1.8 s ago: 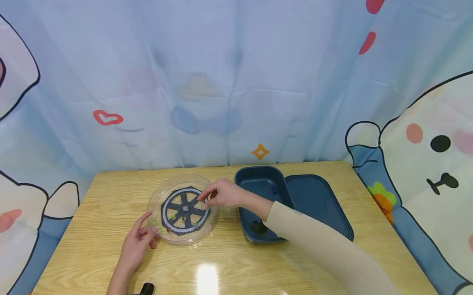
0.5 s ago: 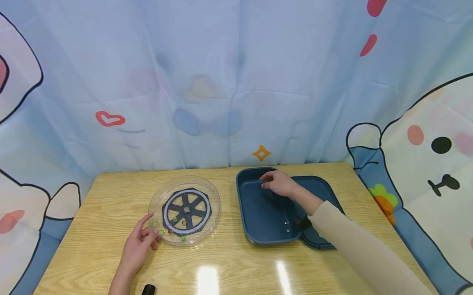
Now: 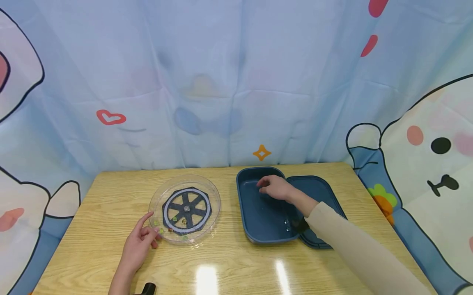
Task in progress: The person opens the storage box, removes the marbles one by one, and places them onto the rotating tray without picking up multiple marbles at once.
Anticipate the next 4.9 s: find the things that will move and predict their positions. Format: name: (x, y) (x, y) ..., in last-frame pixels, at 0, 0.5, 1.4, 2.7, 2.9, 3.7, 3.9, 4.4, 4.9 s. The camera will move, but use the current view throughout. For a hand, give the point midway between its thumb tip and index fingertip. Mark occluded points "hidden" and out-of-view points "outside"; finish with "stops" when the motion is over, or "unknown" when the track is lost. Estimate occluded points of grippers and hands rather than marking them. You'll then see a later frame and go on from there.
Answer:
clear glass marble: (287, 222) (287, 222) hidden (254, 209) (242, 205) (206, 201) (204, 202) hidden hidden
right hand: (271, 186) (276, 198) (293, 216) (264, 207) (255, 203) (221, 199) (218, 201) (220, 199) (246, 182)

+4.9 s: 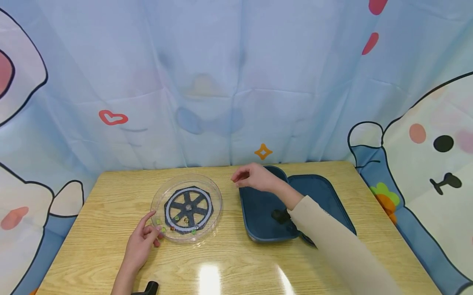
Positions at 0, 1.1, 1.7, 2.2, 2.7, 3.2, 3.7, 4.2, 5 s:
blue marble: (251, 219) (251, 219) (251, 219) (251, 219) hidden hidden hidden (264, 230) (244, 197)
right hand: (247, 181) (274, 187) (276, 205) (271, 214) (273, 221) (284, 231) (281, 235) (275, 225) (256, 196)

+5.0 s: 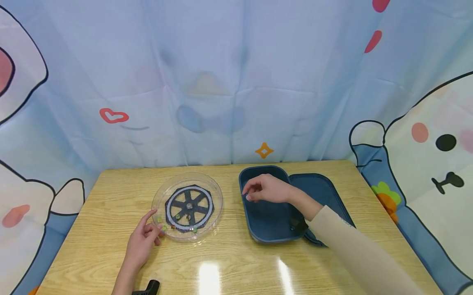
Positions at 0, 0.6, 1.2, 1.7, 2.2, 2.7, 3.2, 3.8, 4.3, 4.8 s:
blue marble: (245, 196) (214, 189) hidden hidden (164, 216) stops
right hand: (258, 195) (227, 190) (233, 185) (263, 173) (271, 183) (278, 190) (289, 196) (291, 201) (291, 203) (278, 196)

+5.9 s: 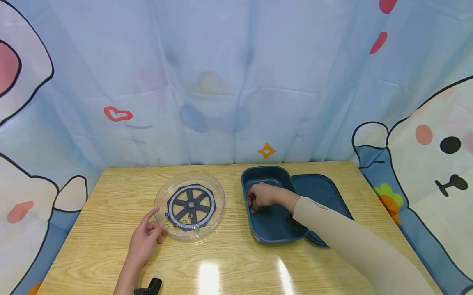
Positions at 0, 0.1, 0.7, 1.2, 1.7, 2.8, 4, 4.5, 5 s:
blue marble: hidden hidden (251, 200) (228, 195) (210, 207) (197, 233) stops
greenish glass marble: (294, 229) (294, 229) (294, 229) (294, 229) (294, 229) (294, 229) hidden (280, 222) (242, 204)
right hand: (264, 207) (264, 206) (262, 198) (242, 196) (223, 204) (283, 211) (302, 226) (289, 218) (255, 204)

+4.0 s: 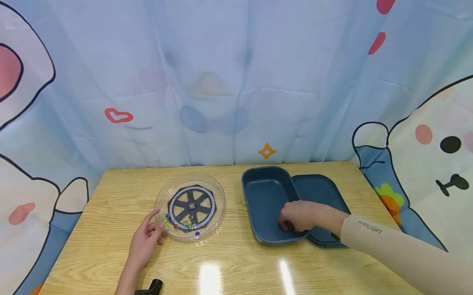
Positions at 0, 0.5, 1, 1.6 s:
greenish glass marble: hidden (280, 223) (242, 205) hidden
right hand: (303, 226) (289, 219) (255, 205) unknown

